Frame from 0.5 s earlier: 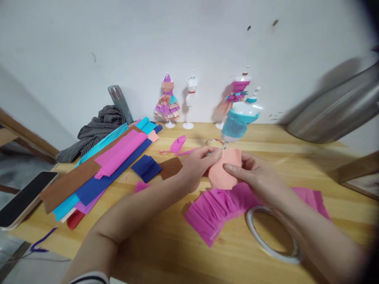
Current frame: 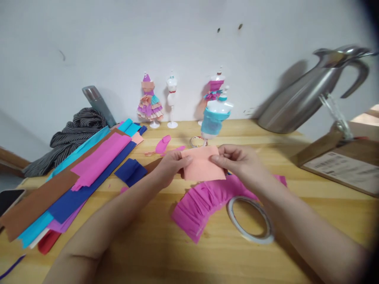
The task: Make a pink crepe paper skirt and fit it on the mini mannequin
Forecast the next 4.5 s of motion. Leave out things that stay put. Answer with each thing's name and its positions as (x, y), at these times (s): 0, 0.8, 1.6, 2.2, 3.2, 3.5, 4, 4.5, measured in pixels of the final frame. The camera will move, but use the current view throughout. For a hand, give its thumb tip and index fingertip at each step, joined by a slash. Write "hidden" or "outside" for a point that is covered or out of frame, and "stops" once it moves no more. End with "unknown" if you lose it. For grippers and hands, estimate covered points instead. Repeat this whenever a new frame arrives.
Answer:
peach crepe paper strip: (203, 164) (199, 163) (201, 162) (199, 159) (187, 156) (188, 158) (169, 143) (162, 139)
pleated pink crepe paper strip: (218, 192) (218, 192) (218, 192) (218, 192) (218, 192) (207, 206) (197, 222) (179, 234)
white tape roll: (250, 219) (250, 219) (250, 219) (250, 219) (249, 216) (244, 222) (234, 221) (203, 193)
right hand: (208, 158)/(221, 164) (210, 159)/(208, 154) (210, 158)/(209, 154) (214, 156)/(217, 151) (250, 232)/(248, 238) (260, 244)/(255, 252) (254, 244)/(253, 255) (216, 204)/(218, 208)

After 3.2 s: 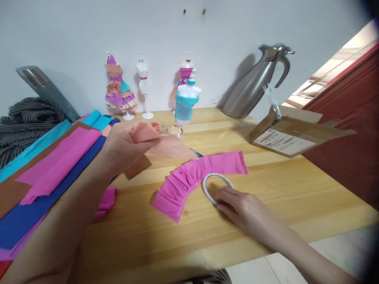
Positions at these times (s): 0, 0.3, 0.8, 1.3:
peach crepe paper strip: (161, 144) (162, 146) (141, 132) (131, 127)
pleated pink crepe paper strip: (191, 174) (183, 187) (174, 203) (159, 219)
white tape roll: (218, 189) (215, 195) (208, 196) (181, 178)
left hand: (158, 137)/(157, 133) (158, 137)/(157, 138) (134, 126)/(135, 126) (121, 123)/(124, 125)
right hand: (219, 202)/(218, 207) (227, 209)/(223, 217) (222, 210)/(222, 219) (192, 185)/(194, 188)

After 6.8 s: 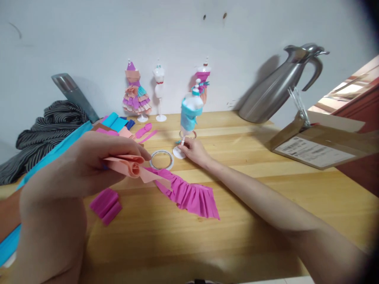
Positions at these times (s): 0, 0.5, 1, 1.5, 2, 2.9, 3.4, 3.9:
peach crepe paper strip: (137, 170) (164, 163) (208, 191) (203, 171) (179, 159) (172, 147) (120, 190) (153, 235)
left hand: (135, 162)/(139, 166) (164, 162)/(170, 157) (195, 198)/(202, 193) (176, 176)/(181, 176) (147, 170)/(149, 172) unknown
right hand: (179, 146)/(181, 148) (202, 167)/(199, 165) (226, 191)/(217, 174) (233, 168)/(228, 147) (217, 147)/(210, 128) (217, 147)/(213, 144) (203, 171)/(202, 169) (205, 177)/(204, 180)

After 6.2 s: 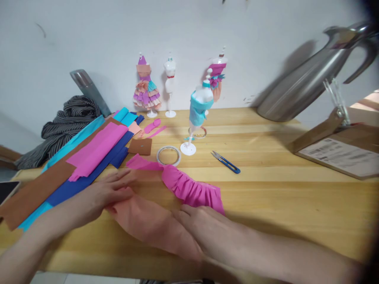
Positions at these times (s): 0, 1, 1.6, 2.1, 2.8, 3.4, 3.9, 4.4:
peach crepe paper strip: (154, 225) (161, 235) stops
blue thread snips: (226, 163) (226, 163) (226, 163) (226, 163) (220, 160) (225, 160) (196, 171) (181, 183)
right hand: (193, 230)/(179, 233) (192, 190)/(180, 199) (199, 182)/(189, 189) unknown

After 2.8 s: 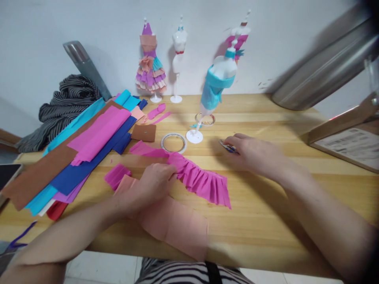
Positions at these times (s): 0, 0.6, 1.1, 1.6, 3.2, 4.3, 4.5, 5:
blue thread snips: (229, 148) (233, 148) (207, 158) (189, 170) (192, 166) (189, 169) stops
left hand: (170, 176)/(165, 183) (173, 178)/(168, 185) (171, 178)/(167, 185) (167, 180)/(168, 187) (177, 184)/(175, 192) unknown
right hand: (226, 153)/(224, 149) (240, 154)/(234, 151) (213, 160)/(200, 157) (200, 167)/(198, 171) (195, 166)/(191, 164) (192, 168)/(186, 167) stops

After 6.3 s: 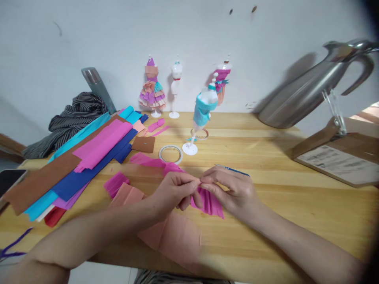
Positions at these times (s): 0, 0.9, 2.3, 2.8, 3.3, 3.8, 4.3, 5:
pleated pink crepe paper strip: (176, 170) (179, 181) (178, 182) (178, 182) (179, 184) (177, 181) (174, 180) (173, 183)
blue thread snips: (236, 171) (225, 168) (180, 159) (176, 157) (175, 155) (175, 154) (177, 157) (175, 162)
left hand: (204, 183)/(199, 201) (159, 169)/(158, 171) (164, 183)/(173, 180) (164, 183)/(170, 181) (165, 181)/(165, 183) (158, 179)/(167, 181) (154, 165)/(154, 172) (165, 148)/(160, 153)
right hand: (203, 181)/(204, 191) (227, 169)/(220, 163) (181, 160)/(172, 159) (182, 157)/(172, 158) (181, 155)/(172, 156) (182, 153)/(175, 156) (182, 155)/(175, 156) (183, 158)/(174, 159)

